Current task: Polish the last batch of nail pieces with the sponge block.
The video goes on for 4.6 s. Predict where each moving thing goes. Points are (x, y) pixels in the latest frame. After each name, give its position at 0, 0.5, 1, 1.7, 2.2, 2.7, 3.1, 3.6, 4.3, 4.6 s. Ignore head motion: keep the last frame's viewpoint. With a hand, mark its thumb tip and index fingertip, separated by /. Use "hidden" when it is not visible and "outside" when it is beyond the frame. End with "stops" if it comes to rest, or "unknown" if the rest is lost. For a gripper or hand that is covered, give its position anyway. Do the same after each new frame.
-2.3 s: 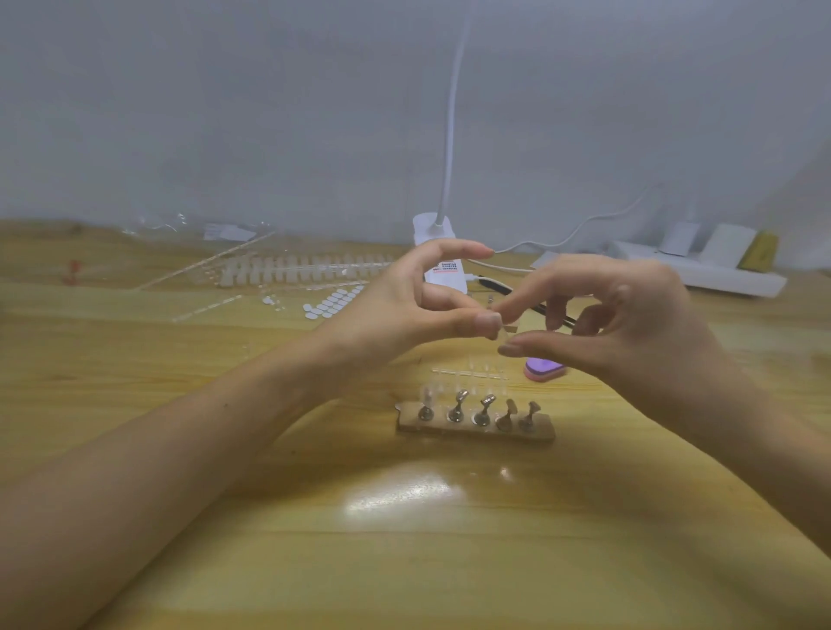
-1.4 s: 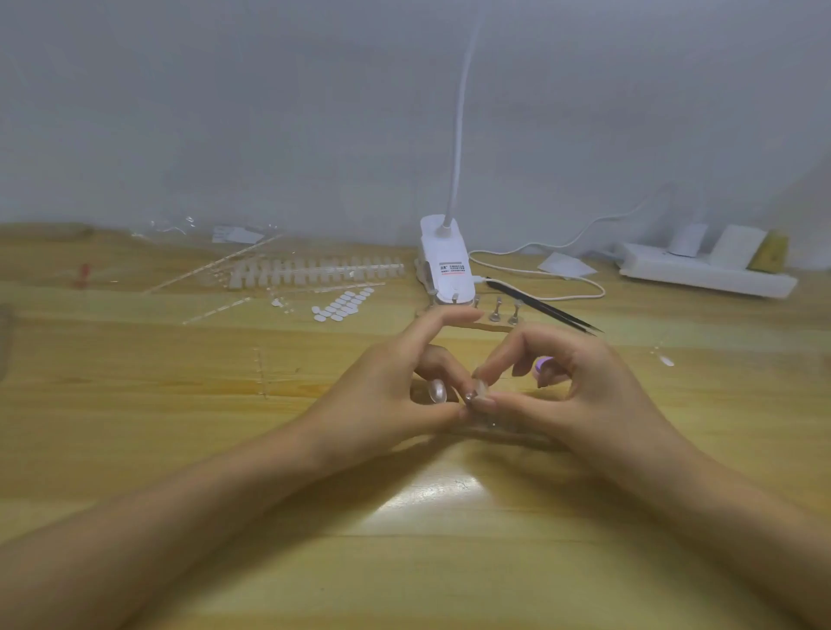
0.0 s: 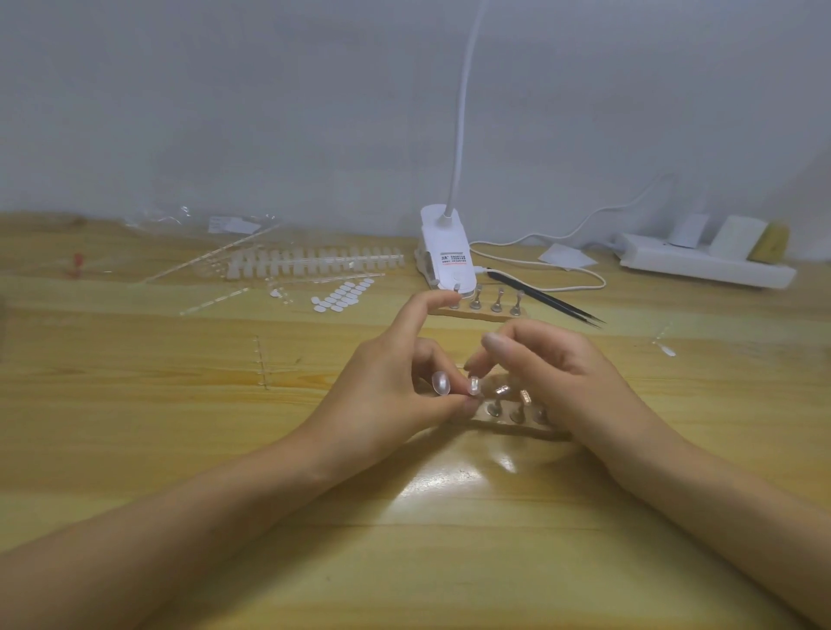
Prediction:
clear artificial nail tip: (475, 386) (471, 387) (442, 387) (441, 383) (457, 403) stops
left hand: (484, 403)/(471, 293) (482, 406)/(475, 300) (451, 402)/(465, 312) (448, 403)/(452, 304) (447, 407)/(452, 299) (446, 406)/(453, 306) (443, 408)/(454, 310) (449, 406)/(460, 311) (446, 406)/(456, 312) (446, 406)/(440, 316)
right hand: (478, 350)/(480, 373) (462, 367)/(484, 376) (433, 408)/(440, 382) (432, 396)/(444, 386) (446, 362)/(445, 373) (428, 375)/(444, 379) (434, 368)/(442, 380) (436, 373)/(444, 380) (434, 389)/(443, 388) (398, 310)/(404, 316)

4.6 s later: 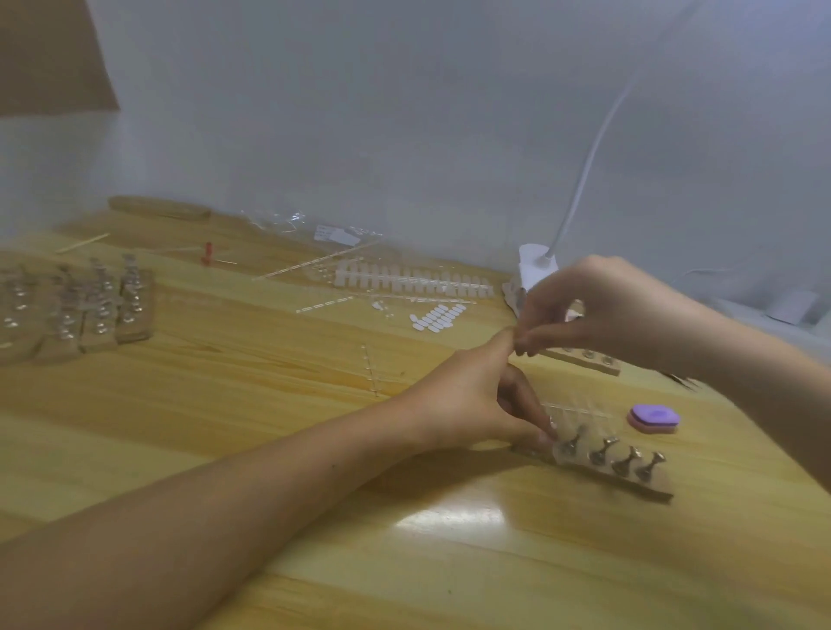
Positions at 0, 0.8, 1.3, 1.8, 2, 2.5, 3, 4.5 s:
small white adhesive tab: hidden (422, 327) (420, 324) (450, 323) (536, 378) (556, 418) stops
left hand: (548, 445)/(548, 356) (365, 307)/(410, 323) (362, 307)/(404, 330) (372, 307)/(414, 318) (426, 317)/(450, 304) (555, 438)/(551, 361) (561, 437)/(553, 360) (561, 438)/(558, 356)
right hand: (512, 344)/(520, 351) (436, 332)/(419, 326) (430, 326)/(417, 325) (453, 319)/(456, 318) (529, 373)/(538, 372) (547, 411)/(559, 414) (542, 413)/(557, 419) (553, 395)/(553, 400)

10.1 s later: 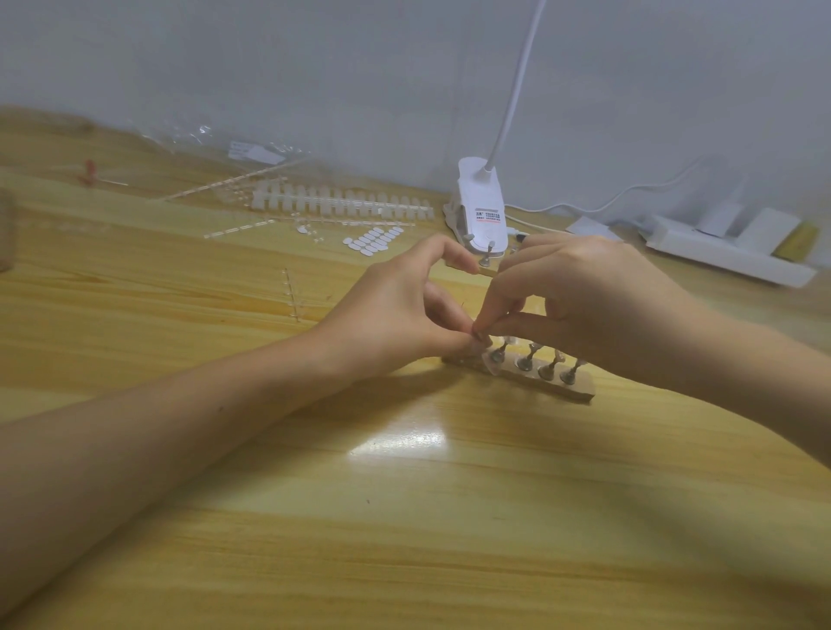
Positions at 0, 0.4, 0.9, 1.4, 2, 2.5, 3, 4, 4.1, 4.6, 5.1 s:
small metal nail stand: hidden hidden hidden hidden hidden hidden (477, 338) (526, 345) (526, 346) (523, 348) (531, 341)
left hand: (488, 350)/(483, 275) (489, 348)/(483, 275) (486, 350)/(484, 275) (486, 351)/(482, 279) (487, 353)/(487, 273) (488, 348)/(489, 266) (473, 329)/(536, 248) (515, 356)/(575, 250) (520, 355)/(571, 250) (512, 358)/(566, 255) (530, 342)/(568, 237)
right hand: (487, 329)/(480, 338) (488, 327)/(472, 335) (486, 332)/(484, 337) (491, 328)/(494, 337) (488, 336)/(488, 329) (492, 282)/(498, 316) (536, 330)/(528, 326) (526, 344)/(526, 364) (531, 346)/(525, 366) (526, 347)/(524, 371) (533, 330)/(548, 367)

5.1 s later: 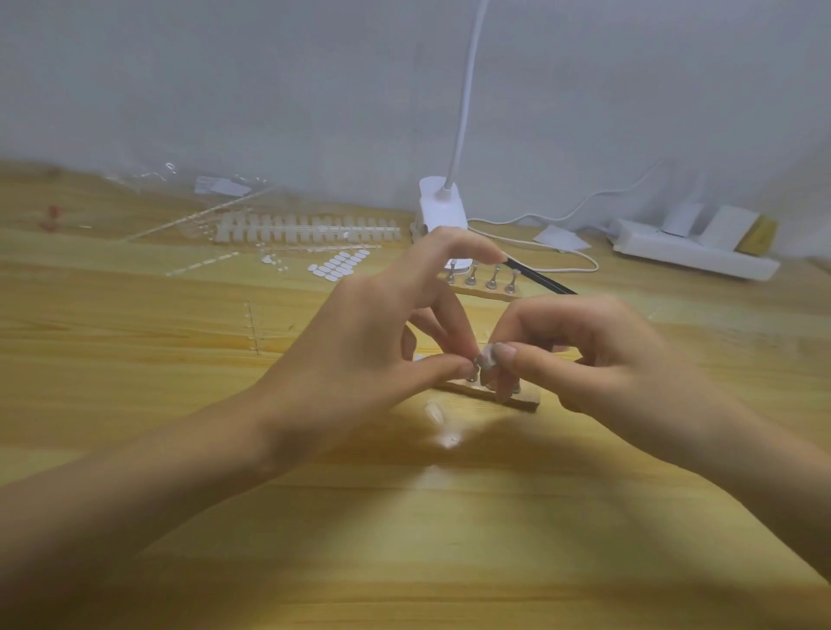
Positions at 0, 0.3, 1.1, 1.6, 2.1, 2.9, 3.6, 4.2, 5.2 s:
small metal nail stand: (479, 362) (467, 303) (417, 265) (425, 296) (453, 314) (463, 318) (451, 315) (460, 316) (462, 330)
clear artificial nail tip: (436, 414) (436, 414) hidden hidden (465, 283) (468, 304) (467, 316) stops
left hand: (480, 363)/(506, 258) (471, 301)/(468, 224) (422, 263)/(412, 257) (431, 298)/(421, 294) (460, 325)/(456, 315) (465, 317)/(465, 306) (459, 311)/(455, 305) (467, 319)/(472, 313) (475, 339)/(475, 336)
right hand: (481, 351)/(496, 388) (442, 251)/(457, 281) (447, 422)/(450, 401) (447, 389)/(450, 398) (477, 289)/(475, 292) (475, 313)/(485, 310) (462, 334)/(479, 313) (459, 335)/(475, 308) (464, 331)/(473, 307)

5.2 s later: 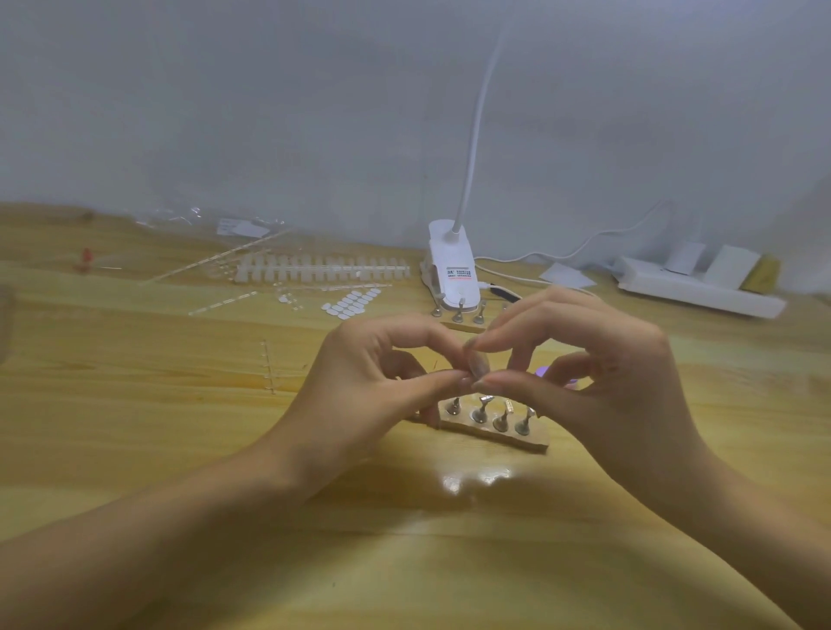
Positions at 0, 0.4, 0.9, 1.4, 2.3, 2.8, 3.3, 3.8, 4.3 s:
purple and pink sponge block: (547, 374) (547, 374) (547, 374) (547, 374) (483, 336) (575, 300) (573, 366) (563, 366) hidden
small metal nail stand: (471, 374) (472, 372) (458, 364) (446, 357) (449, 360) (423, 393) (435, 410) (431, 418) (431, 418)
clear artificial nail tip: (478, 364) (480, 364) (490, 374) (449, 349) (452, 351) (425, 382) (436, 398) stops
left hand: (483, 384)/(483, 381) (490, 382)/(486, 383) (491, 389)/(494, 382) (462, 355)/(453, 358) (463, 362)/(462, 358) (432, 400)/(429, 396) (443, 419)/(437, 414) (436, 348)/(447, 354) (481, 385)/(477, 363)
right hand: (473, 377)/(481, 352) (473, 384)/(484, 360) (480, 377)/(448, 314) (555, 284)/(522, 281) (477, 346)/(484, 331) (573, 309)/(565, 286) (563, 370)/(554, 364) (496, 386)/(491, 362) (485, 383)/(497, 361)

